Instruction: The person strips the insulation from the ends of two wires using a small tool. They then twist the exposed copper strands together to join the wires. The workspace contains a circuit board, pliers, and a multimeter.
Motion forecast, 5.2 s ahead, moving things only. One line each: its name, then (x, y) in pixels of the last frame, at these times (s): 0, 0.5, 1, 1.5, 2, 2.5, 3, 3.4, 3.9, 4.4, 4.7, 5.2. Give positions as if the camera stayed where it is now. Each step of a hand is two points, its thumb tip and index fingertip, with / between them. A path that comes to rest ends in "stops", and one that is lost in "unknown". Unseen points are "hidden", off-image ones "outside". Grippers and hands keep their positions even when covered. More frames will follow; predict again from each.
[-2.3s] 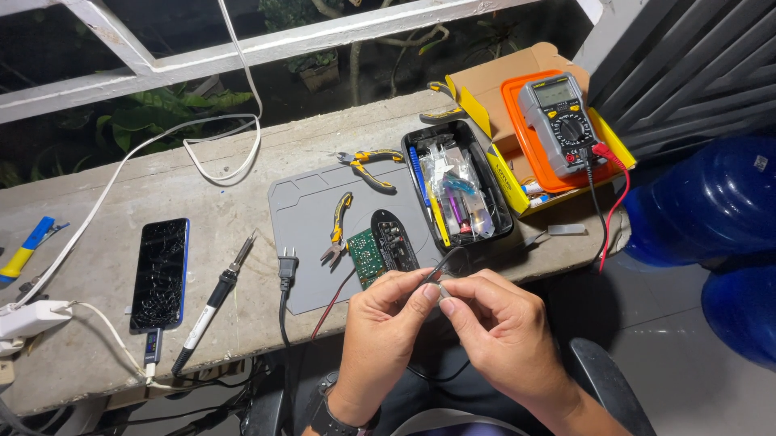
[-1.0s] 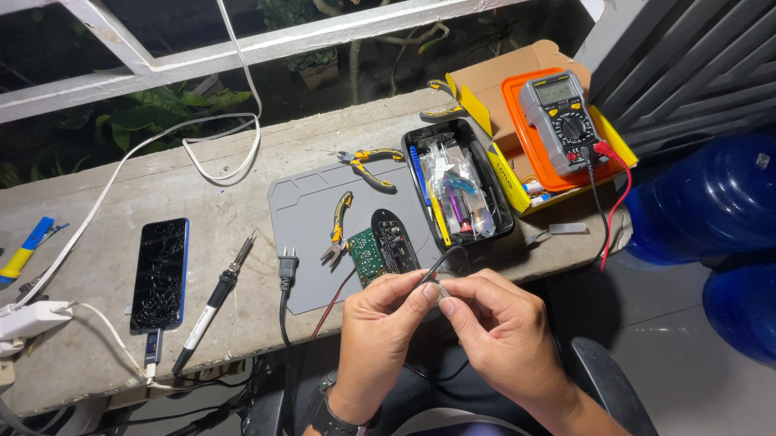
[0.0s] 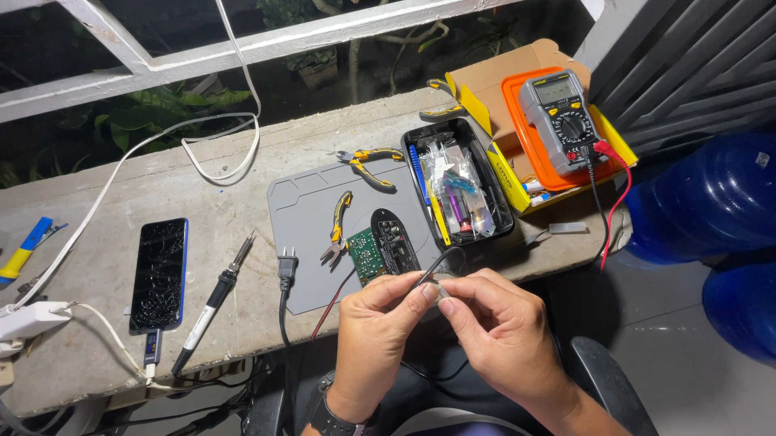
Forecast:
silver craft knife: (443, 292) (445, 293) (482, 294) (508, 239) (325, 220) (332, 206) (436, 286) (444, 291) (429, 323) (407, 321) (387, 323) (380, 327)
black two-wire cable: (432, 269) (432, 269) (437, 269) (431, 276) (375, 308) (371, 293) (397, 304) (399, 298) (383, 319) (386, 311) (380, 310) (374, 314)
left hand: (433, 292)/(429, 274) (434, 294)/(431, 274) (422, 288)/(435, 279) (411, 293)/(426, 290) (359, 324)/(360, 317) (354, 310)/(358, 310) (380, 306)/(389, 305) (357, 311)/(346, 301) (383, 325)/(383, 325) (386, 332)/(389, 320) (373, 332)/(383, 315) (371, 333)/(378, 324)
right hand: (442, 300)/(433, 290) (447, 300)/(435, 294) (451, 292)/(447, 278) (482, 238)/(477, 249) (329, 236)/(355, 231) (323, 218)/(361, 215) (414, 299)/(406, 309) (412, 308)/(407, 311) (403, 335)/(389, 340) (415, 334)/(404, 313) (399, 331)/(386, 317) (388, 339)/(375, 319)

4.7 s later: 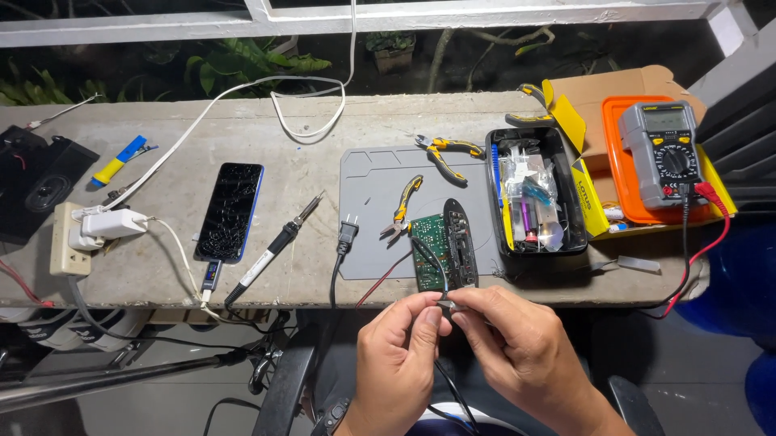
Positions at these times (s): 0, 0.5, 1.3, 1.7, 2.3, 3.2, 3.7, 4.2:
silver craft knife: (451, 306) (445, 309) (446, 310) (447, 310) (447, 312) (447, 311) (448, 309) (492, 311)
left hand: (436, 312)/(445, 298) (431, 313)/(439, 306) (440, 315)/(441, 310) (440, 315)/(440, 310) (441, 315)/(438, 313) (442, 316)/(434, 320) (444, 314)/(432, 321) (441, 315)/(447, 311)

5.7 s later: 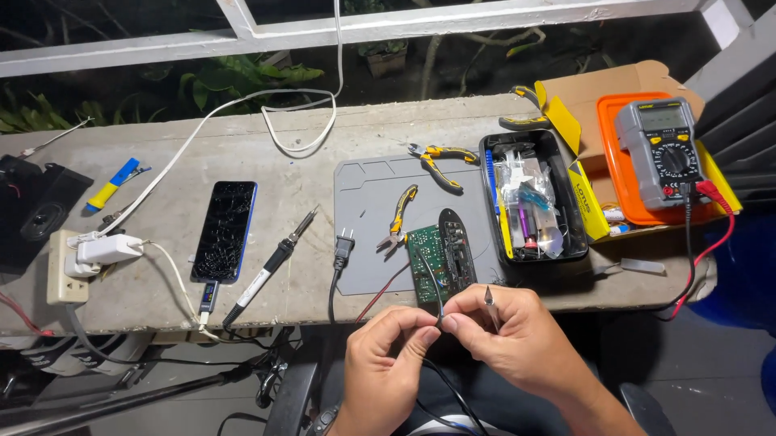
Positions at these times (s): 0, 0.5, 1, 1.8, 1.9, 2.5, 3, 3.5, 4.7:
silver craft knife: (493, 314) (483, 310) (486, 312) (484, 342) (483, 348) (516, 320) (483, 338) (493, 361) (493, 376)
black two-wire cable: (440, 314) (443, 315) (442, 308) (442, 329) (441, 332) (420, 325) (405, 338) (428, 349) (434, 355)
left hand: (434, 325)/(434, 327) (436, 327)/(437, 327) (436, 295)/(439, 289) (424, 290)/(428, 303) (425, 293)/(426, 305) (412, 290)/(415, 291) (398, 306)/(400, 299) (424, 353)/(418, 328) (423, 363)/(426, 360)
right hand: (447, 320)/(448, 329) (450, 324)/(451, 332) (454, 312)/(447, 319) (460, 331)/(451, 330) (461, 334)/(454, 337) (476, 302)/(466, 321) (435, 327)/(428, 322) (440, 347)/(431, 339) (437, 364)/(433, 351)

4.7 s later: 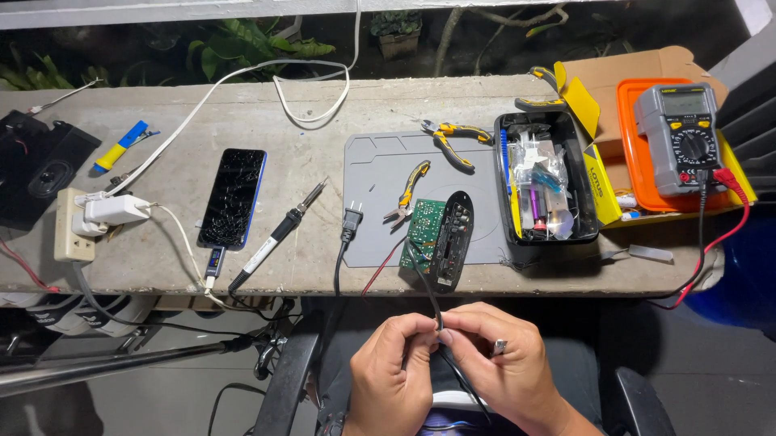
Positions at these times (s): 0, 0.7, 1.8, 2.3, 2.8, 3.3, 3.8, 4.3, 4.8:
silver craft knife: (498, 348) (491, 358) (487, 345) (485, 332) (492, 340) (459, 343) (468, 306) (483, 324) (486, 334)
left hand: (430, 332)/(432, 328) (430, 346)/(449, 332) (458, 332)/(453, 330) (448, 341)/(442, 352) (439, 335)/(436, 338) (438, 323)/(430, 350) (431, 319)/(411, 342) (427, 310)/(417, 335) (431, 309)/(436, 326)
right hand: (442, 334)/(439, 321) (461, 336)/(447, 335) (465, 331)/(463, 342) (470, 336)/(473, 354) (444, 339)/(448, 340) (438, 335)/(447, 347) (442, 320)/(460, 335) (456, 301)/(458, 331) (435, 336)/(434, 322)

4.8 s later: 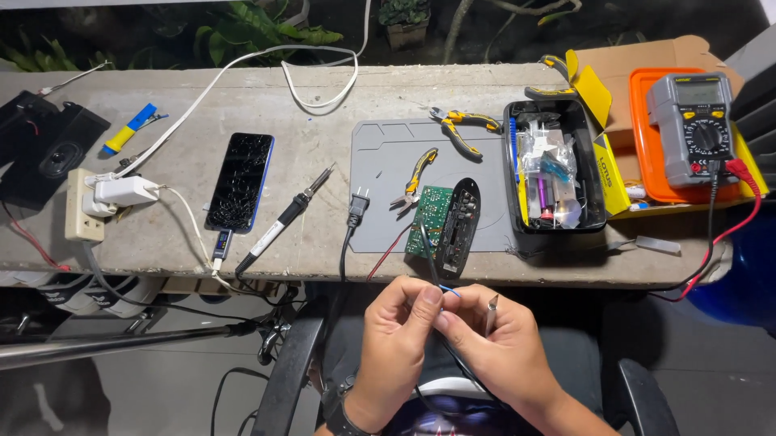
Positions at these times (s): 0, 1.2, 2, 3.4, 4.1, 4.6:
silver craft knife: (491, 317) (489, 267) (492, 282) (523, 275) (504, 284) (510, 282)
black two-wire cable: (438, 297) (437, 273) (449, 276) (463, 273) (460, 284) (463, 285)
left hand: (437, 291)/(442, 308) (432, 253)/(433, 276) (352, 398)/(342, 409) (444, 288)/(454, 273) (457, 280)/(461, 285) (448, 273)/(460, 282)
right hand: (440, 318)/(439, 305) (446, 266)/(445, 268) (450, 280)/(451, 281) (479, 278)/(475, 273) (476, 283)/(471, 287) (482, 279)/(476, 284)

